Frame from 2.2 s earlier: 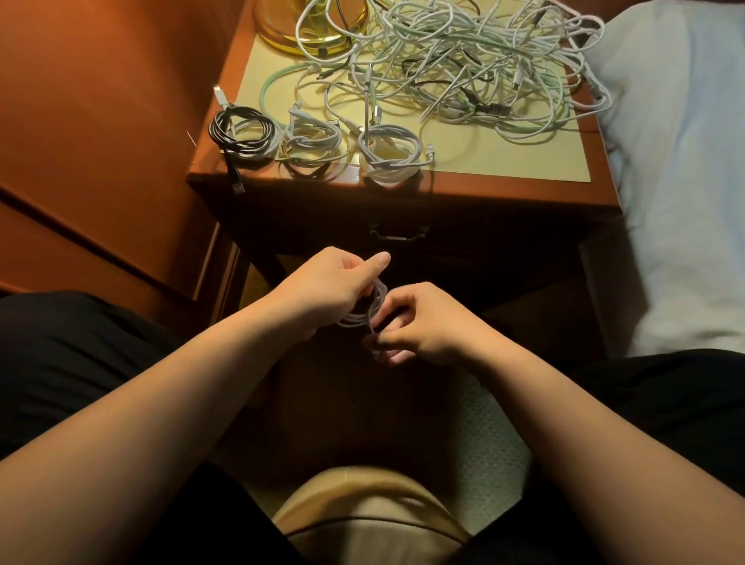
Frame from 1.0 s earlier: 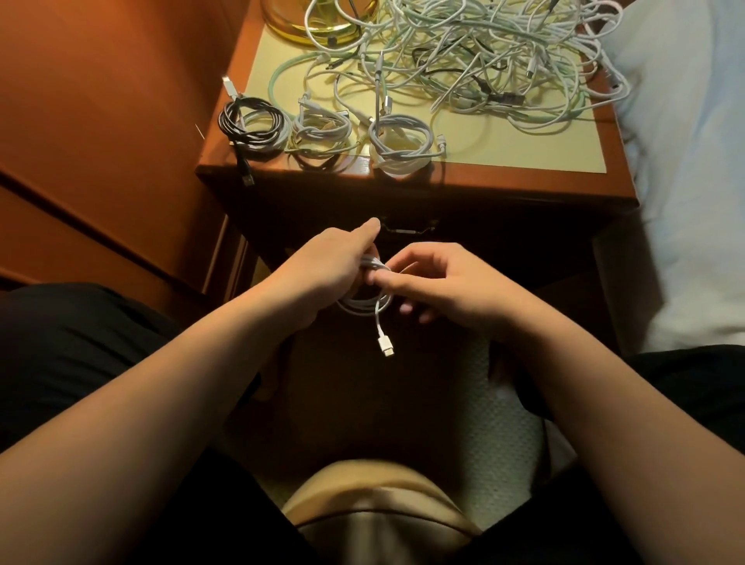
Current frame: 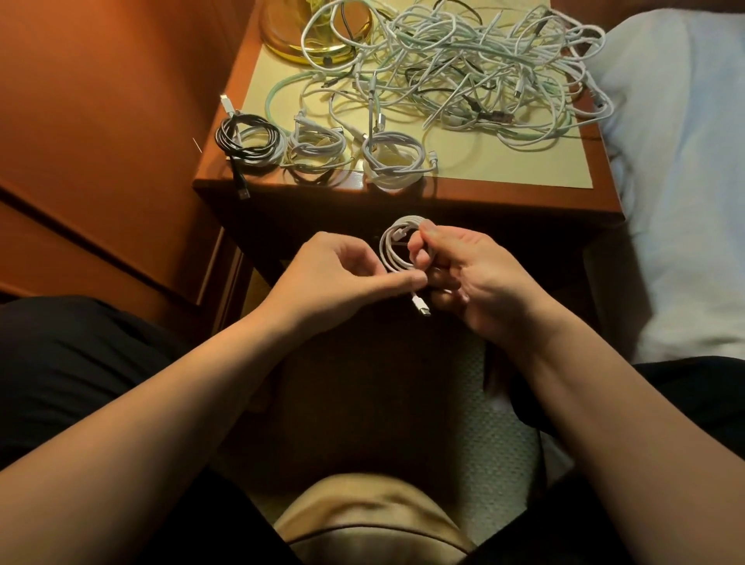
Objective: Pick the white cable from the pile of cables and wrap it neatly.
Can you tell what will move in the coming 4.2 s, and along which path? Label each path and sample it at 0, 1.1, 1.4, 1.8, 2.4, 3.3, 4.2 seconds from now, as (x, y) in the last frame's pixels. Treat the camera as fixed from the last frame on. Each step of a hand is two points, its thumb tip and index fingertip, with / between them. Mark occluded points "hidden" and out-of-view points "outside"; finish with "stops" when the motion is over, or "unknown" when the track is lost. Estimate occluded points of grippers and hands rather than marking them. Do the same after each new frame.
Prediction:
white charging cable: (403, 245) (390, 249) (395, 242) (394, 257) (390, 261) (420, 232) (465, 172)
left hand: (420, 276)/(387, 287) (404, 268)/(372, 240) (404, 260)/(371, 221) (399, 260)/(370, 233) (388, 256)/(375, 275) (404, 236)/(381, 260) (462, 160)/(457, 142)
right hand: (423, 222)/(411, 247) (414, 233)/(408, 251) (418, 228)/(416, 246) (411, 228)/(415, 260) (400, 232)/(398, 273) (430, 199)/(416, 232) (470, 152)/(480, 156)

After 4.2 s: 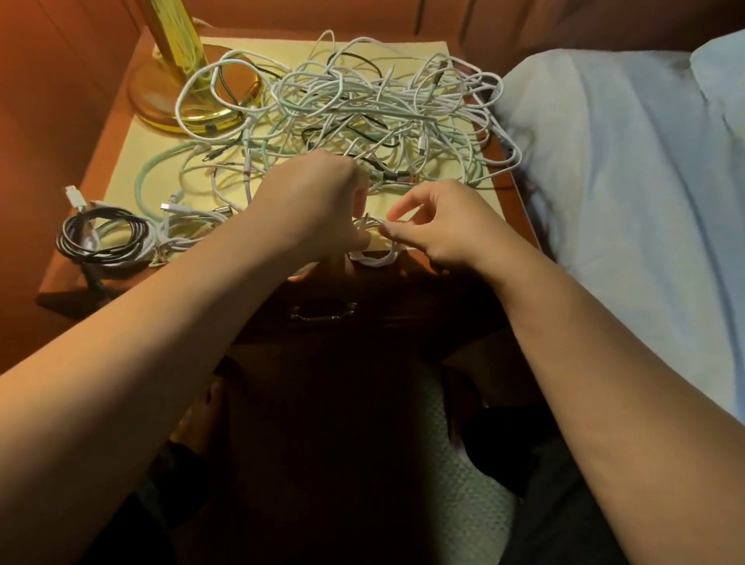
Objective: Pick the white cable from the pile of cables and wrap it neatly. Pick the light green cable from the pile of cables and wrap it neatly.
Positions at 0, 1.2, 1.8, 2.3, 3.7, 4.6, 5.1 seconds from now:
light green cable: (165, 155) (165, 155) (354, 139) (362, 134) (351, 88) (345, 27) (372, 65)
left hand: (369, 232)/(359, 213) (324, 124)/(320, 141) (350, 147)/(317, 148) (351, 135)/(343, 148) (351, 80)/(339, 78) outside (387, 106)/(382, 94)
right hand: (376, 222)/(389, 223) (366, 179)/(385, 181) (357, 135)/(378, 171) (372, 166)/(369, 146) (360, 145)/(353, 106) (368, 108)/(369, 117) (371, 117)/(369, 111)

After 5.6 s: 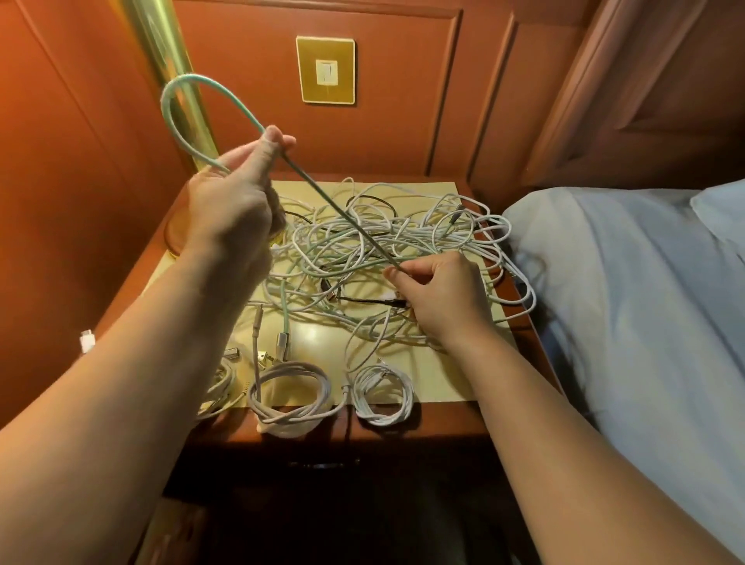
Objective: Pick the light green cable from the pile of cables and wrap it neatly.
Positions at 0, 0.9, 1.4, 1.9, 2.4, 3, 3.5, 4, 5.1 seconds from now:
light green cable: (279, 151) (367, 217) (308, 154) (387, 247) (292, 150) (321, 214) (344, 195) (335, 187) (251, 130)
left hand: (277, 135)/(297, 149) (379, 235)/(372, 230) (346, 160)/(336, 166) (413, 269)/(408, 254) (356, 157)/(349, 169) (367, 241)/(334, 258) (376, 203)/(365, 233) (369, 210)/(354, 212) (300, 140)/(298, 155)
right hand: (388, 266)/(393, 271) (389, 260)/(397, 263) (383, 269)/(389, 284) (379, 266)/(395, 274) (357, 273)/(363, 269) (375, 250)/(378, 247) (369, 244)/(377, 254) (364, 246)/(374, 260) (381, 233)/(379, 238)

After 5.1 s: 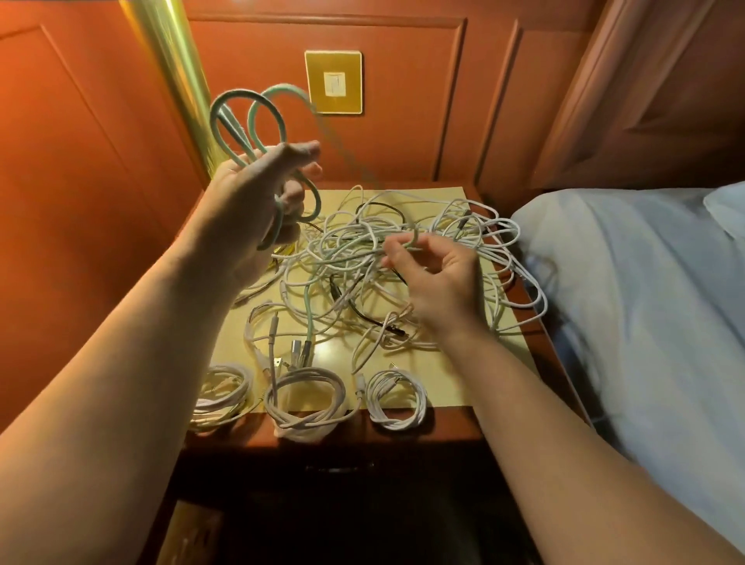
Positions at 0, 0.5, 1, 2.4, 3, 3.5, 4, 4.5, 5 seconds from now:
light green cable: (265, 146) (368, 219) outside (448, 552) (391, 436) (424, 416) (395, 409) (389, 401) (435, 442)
left hand: (313, 154)/(310, 168) (397, 314)/(413, 267) outside/(490, 551) (416, 361)/(371, 423) (354, 305)/(388, 345) (428, 366)/(413, 479) (392, 330)/(416, 376) (406, 365)/(420, 406) (459, 418)/(452, 488)
right hand: (391, 241)/(390, 245) (451, 223)/(432, 205) (490, 401)/(481, 398) (417, 374)/(411, 412) (416, 458)/(450, 510) (449, 384)/(459, 373) (392, 429)/(411, 488) (421, 443)/(449, 507) (467, 376)/(467, 403)

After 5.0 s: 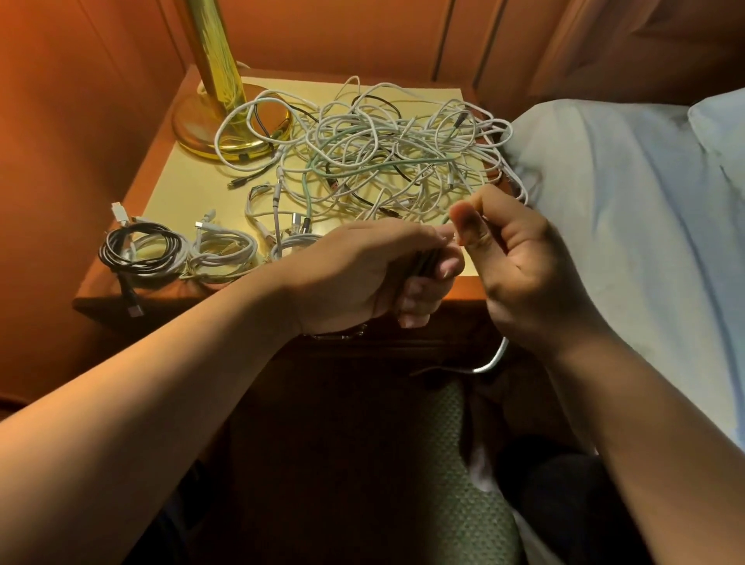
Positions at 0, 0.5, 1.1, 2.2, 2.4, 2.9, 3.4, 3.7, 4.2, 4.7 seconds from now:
light green cable: (424, 262) (416, 246) (409, 253) (393, 226) (408, 256) (412, 283) (416, 261) (416, 252) (392, 271) (393, 247)
left hand: (446, 238)/(437, 281) (440, 223)/(491, 220) (429, 231)/(445, 294) (409, 223)/(420, 245) (425, 173)/(436, 313) (446, 247)/(384, 285) (467, 163)/(456, 189) (426, 186)/(416, 229) (419, 202)/(382, 248) (390, 183)/(353, 224)
right hand: (455, 209)/(452, 242) (399, 237)/(391, 301) (450, 237)/(467, 290) (422, 260)/(450, 321) (445, 242)/(465, 299) (438, 251)/(418, 281) (433, 225)/(416, 255) (431, 230)/(435, 265) (447, 249)/(469, 281) (451, 235)/(430, 255)

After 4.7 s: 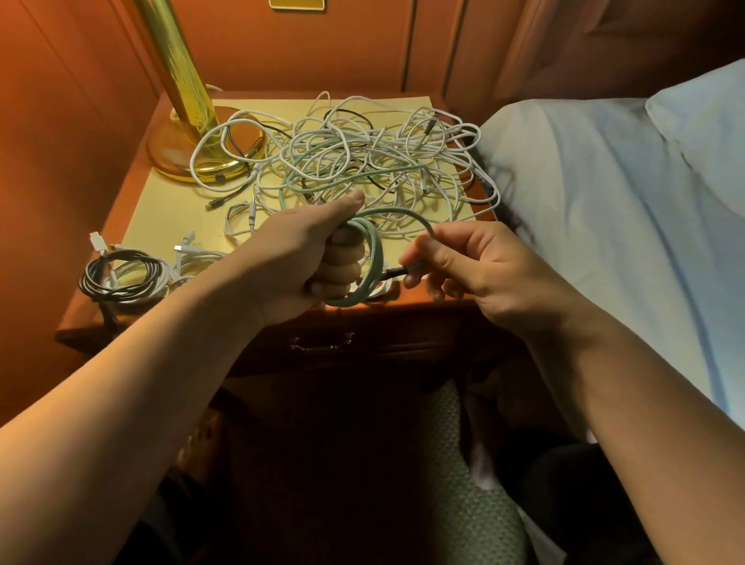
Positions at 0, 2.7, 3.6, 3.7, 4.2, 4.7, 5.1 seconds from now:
light green cable: (365, 256) (368, 311) (374, 295) (376, 294) (368, 329) (422, 242) (439, 221)
left hand: (358, 195)/(324, 238) (408, 238)/(372, 280) (414, 211)/(389, 271) (414, 206)/(396, 259) (409, 246)/(398, 279) (407, 237)/(384, 215) (411, 308)/(405, 301)
right hand: (421, 241)/(403, 261) (317, 391)/(307, 369) (383, 289)/(414, 316) (375, 289)/(397, 309) (384, 294)/(378, 311) (448, 214)/(459, 235) (478, 184)/(495, 219)

